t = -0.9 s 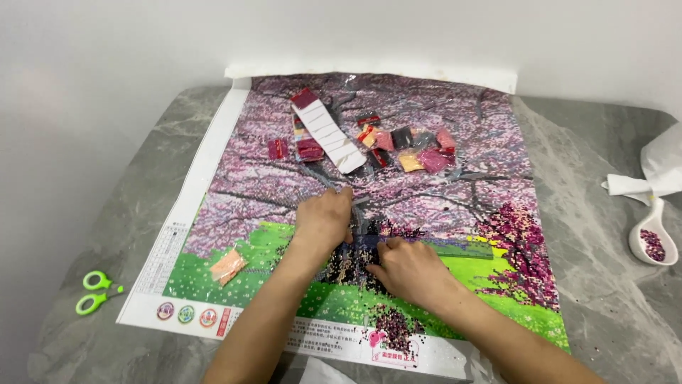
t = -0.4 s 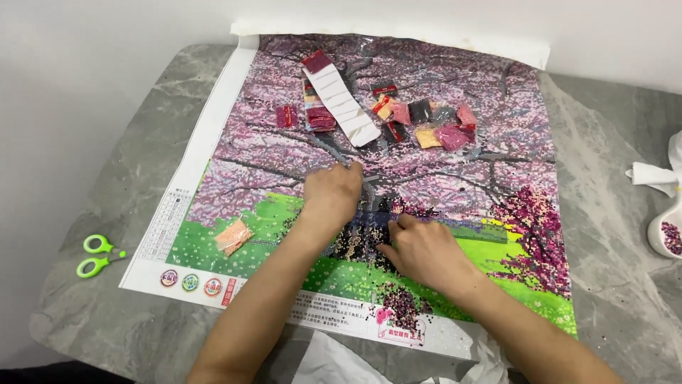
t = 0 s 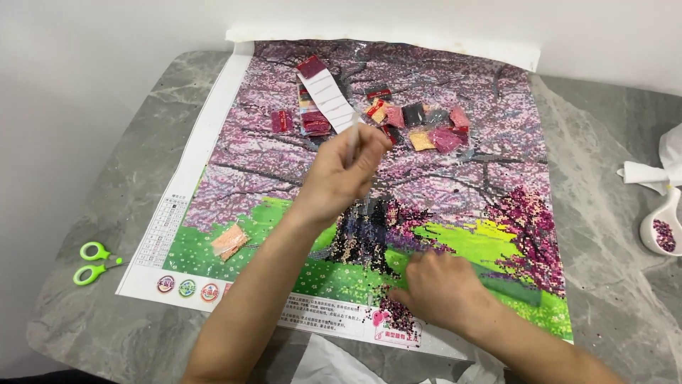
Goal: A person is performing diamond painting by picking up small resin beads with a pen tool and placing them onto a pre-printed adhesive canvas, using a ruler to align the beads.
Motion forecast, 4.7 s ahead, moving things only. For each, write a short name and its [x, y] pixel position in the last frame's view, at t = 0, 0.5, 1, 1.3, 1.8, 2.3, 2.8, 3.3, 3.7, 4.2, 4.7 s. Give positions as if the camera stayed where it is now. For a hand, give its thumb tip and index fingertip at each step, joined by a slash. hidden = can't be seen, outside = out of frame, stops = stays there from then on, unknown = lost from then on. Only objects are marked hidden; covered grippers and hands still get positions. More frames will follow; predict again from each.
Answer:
translucent white pen tool: [353, 144] [351, 172] [367, 192] [372, 199] [348, 190] [356, 190] [357, 190] [360, 192] [352, 187] [362, 203] [306, 184]
transparent blue ruler: [460, 272] [467, 258] [467, 265] [466, 269] [465, 273] [467, 278] [534, 295] [548, 322] [531, 310] [527, 298] [522, 280]
left hand: [381, 149]/[386, 155] [331, 125]/[377, 154] [359, 157]/[392, 174] [370, 166]/[399, 181] [337, 153]/[377, 169] [349, 158]/[386, 175] [353, 160]/[393, 177] [354, 165]/[397, 177] [348, 163]/[391, 177] [386, 216]/[376, 198] [317, 186]/[309, 180]
right hand: [383, 295]/[430, 291] [394, 265]/[411, 229] [393, 255]/[403, 236] [399, 265]/[409, 234] [460, 284]/[480, 272] [467, 290]/[490, 285] [548, 313]/[569, 320] [569, 349]/[583, 357] [542, 328]/[569, 323] [431, 258]/[435, 230] [462, 198]/[464, 183]

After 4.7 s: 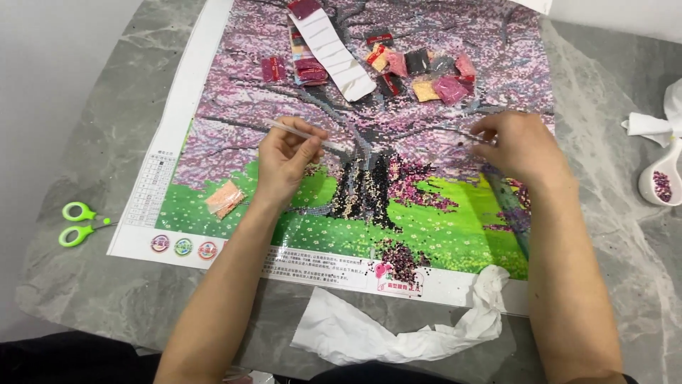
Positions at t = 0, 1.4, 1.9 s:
translucent white pen tool: [306, 135] [362, 170] [388, 200]
white swan-shaped bead dish: [661, 181] [669, 175] [660, 140]
left hand: [318, 138]/[309, 131] [372, 177]/[372, 171] [402, 212]/[407, 207]
right hand: [469, 151]/[470, 136] [632, 175]/outside [618, 150]/[655, 141]

